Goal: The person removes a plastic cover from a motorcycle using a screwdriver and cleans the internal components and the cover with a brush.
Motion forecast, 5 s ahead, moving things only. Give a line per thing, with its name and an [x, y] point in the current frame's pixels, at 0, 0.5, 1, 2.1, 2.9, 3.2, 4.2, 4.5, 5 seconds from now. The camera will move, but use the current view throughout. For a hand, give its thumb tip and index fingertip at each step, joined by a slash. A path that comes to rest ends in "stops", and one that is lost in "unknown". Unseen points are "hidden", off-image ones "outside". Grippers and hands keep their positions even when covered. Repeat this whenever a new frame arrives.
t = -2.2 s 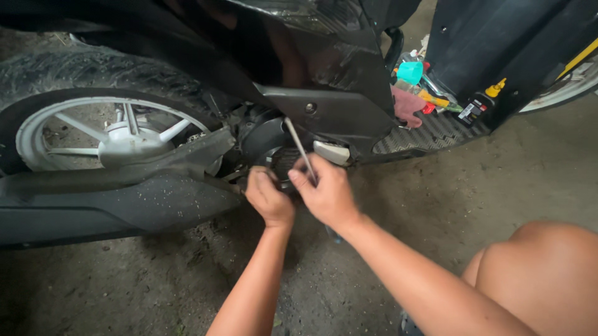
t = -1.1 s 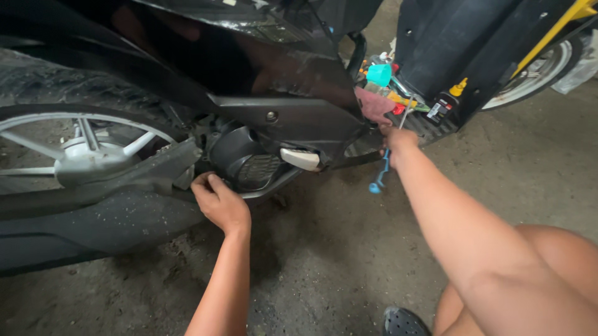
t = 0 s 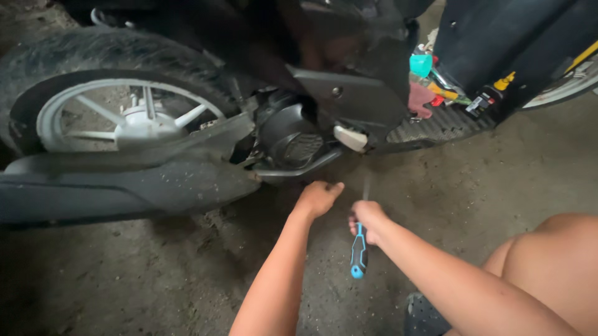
blue and black screwdriver: [361, 226] [362, 210] [364, 212] [360, 188] [358, 183] [357, 182] [357, 183] [359, 181] [354, 183]
left hand: [342, 182]/[332, 191] [338, 155]/[340, 155] [351, 148]/[342, 137] [341, 145]/[344, 140] stops
right hand: [353, 209]/[353, 212] [350, 209]/[346, 209] [358, 226]/[355, 215] [355, 201]/[356, 180] [352, 193]/[350, 174] [348, 192]/[348, 168] [365, 188]/[353, 197] [363, 193]/[370, 185] [361, 190]/[352, 180]

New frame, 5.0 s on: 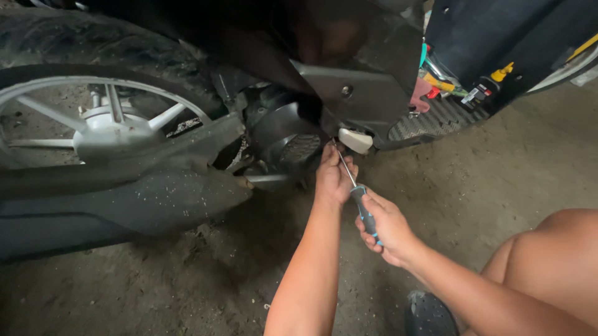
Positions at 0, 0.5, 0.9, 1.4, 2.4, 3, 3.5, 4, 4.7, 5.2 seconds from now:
blue and black screwdriver: [357, 189] [358, 189] [362, 190] [359, 189] [360, 190] [358, 191] [363, 187] [366, 190] [370, 189] [373, 195]
left hand: [333, 148]/[335, 140] [333, 148]/[335, 142] [346, 160]/[346, 155] [350, 157]/[351, 162] [335, 148]/[335, 143] [330, 143]/[333, 143] [333, 145]/[338, 139] [370, 190]/[367, 184] [381, 187]/[373, 188] [373, 192]/[369, 186]
right hand: [366, 198]/[354, 185] [360, 199]/[363, 181] [369, 197]/[371, 192] [373, 194]/[368, 219] [374, 204]/[361, 189] [368, 205]/[358, 201] [368, 204]/[372, 180] [367, 204]/[372, 182] [372, 207]/[377, 193] [369, 214]/[380, 204]

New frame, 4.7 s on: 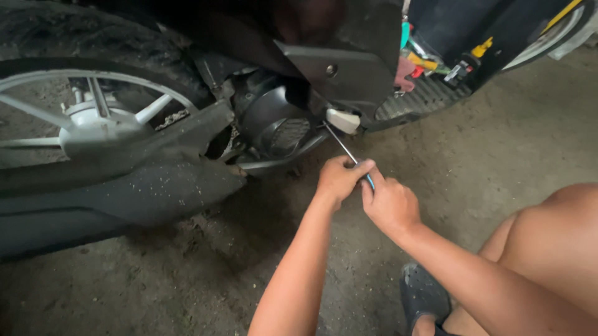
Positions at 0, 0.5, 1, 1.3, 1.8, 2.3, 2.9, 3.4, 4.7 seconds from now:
left hand: [372, 167]/[365, 168] [365, 172]/[361, 166] [363, 170]/[362, 164] [368, 164]/[364, 162] [370, 162]/[361, 152] [332, 137]/[329, 125] [323, 132]/[320, 122] stops
right hand: [365, 186]/[369, 173] [362, 193]/[372, 183] [365, 188]/[365, 188] [363, 187]/[373, 181] [377, 186]/[377, 179] [369, 183]/[351, 180] [374, 177]/[369, 188] [366, 178]/[357, 182] [377, 179]/[362, 180]

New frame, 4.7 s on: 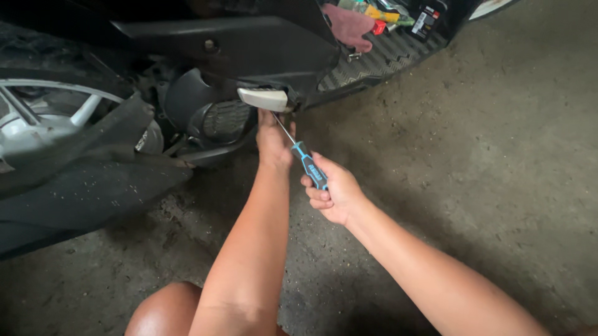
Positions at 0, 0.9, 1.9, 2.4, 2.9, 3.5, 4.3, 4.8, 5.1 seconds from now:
left hand: [264, 108]/[264, 98] [268, 109]/[264, 98] [269, 110]/[265, 99] [269, 109]/[265, 98] [271, 110]/[268, 97] [284, 116]/[281, 124] [290, 128]/[290, 127] [291, 127]/[287, 129] [286, 130]/[283, 128]
right hand: [316, 154]/[303, 157] [301, 164]/[306, 147] [316, 162]/[303, 160] [315, 155]/[313, 145] [313, 165]/[302, 151] [306, 158]/[311, 133] [313, 166]/[308, 167] [313, 163]/[311, 163] [308, 165]/[308, 160]

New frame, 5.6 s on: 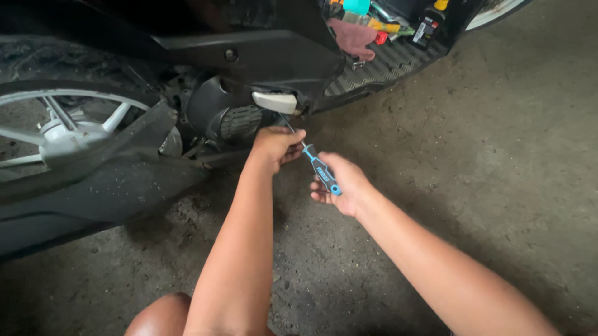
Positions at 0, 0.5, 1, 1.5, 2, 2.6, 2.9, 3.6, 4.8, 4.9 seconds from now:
left hand: [302, 132]/[299, 135] [304, 135]/[301, 134] [301, 133]/[299, 131] [301, 129]/[297, 130] [291, 132]/[289, 124] [291, 125]/[291, 129] [291, 120]/[288, 124] [286, 118]/[287, 115] [276, 115]/[280, 104] [275, 115]/[281, 104]
right hand: [320, 159]/[312, 165] [321, 157]/[313, 164] [319, 158]/[308, 173] [312, 158]/[311, 167] [297, 145]/[290, 153] [294, 140]/[291, 149] [290, 138]/[292, 144] [292, 134]/[289, 145] [293, 134]/[292, 141] [291, 133]/[293, 139]

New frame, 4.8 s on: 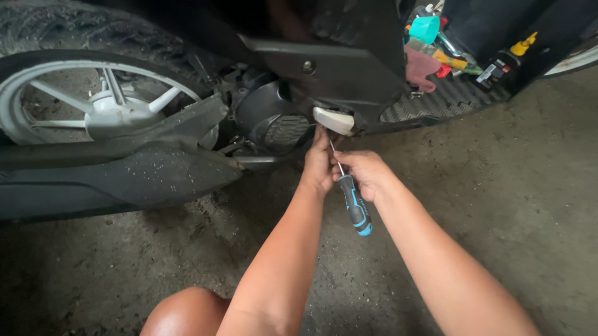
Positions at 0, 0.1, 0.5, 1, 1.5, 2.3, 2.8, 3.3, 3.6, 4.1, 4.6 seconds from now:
blue and black screwdriver: [344, 176] [346, 175] [346, 180] [359, 189] [393, 199] [417, 201] [434, 156] [429, 118] [430, 119] [376, 172] [348, 219]
small metal screw: hidden hidden hidden hidden hidden [324, 154] [402, 144] hidden hidden hidden hidden
left hand: [322, 130]/[327, 119] [321, 129]/[327, 118] [321, 131]/[330, 119] [322, 129]/[327, 122] [325, 117]/[330, 114] [324, 161]/[333, 163] [391, 150]/[394, 159] [292, 130]/[269, 119] [290, 127]/[258, 78] [286, 131]/[263, 79] [325, 104]/[322, 74]
right hand: [336, 153]/[333, 160] [334, 152]/[335, 158] [329, 153]/[338, 162] [341, 166]/[347, 174] [371, 180]/[382, 185] [392, 181]/[398, 188] [414, 141]/[413, 139] [414, 99]/[418, 94] [420, 92]/[424, 93] [380, 147]/[375, 155] [337, 193]/[336, 204]

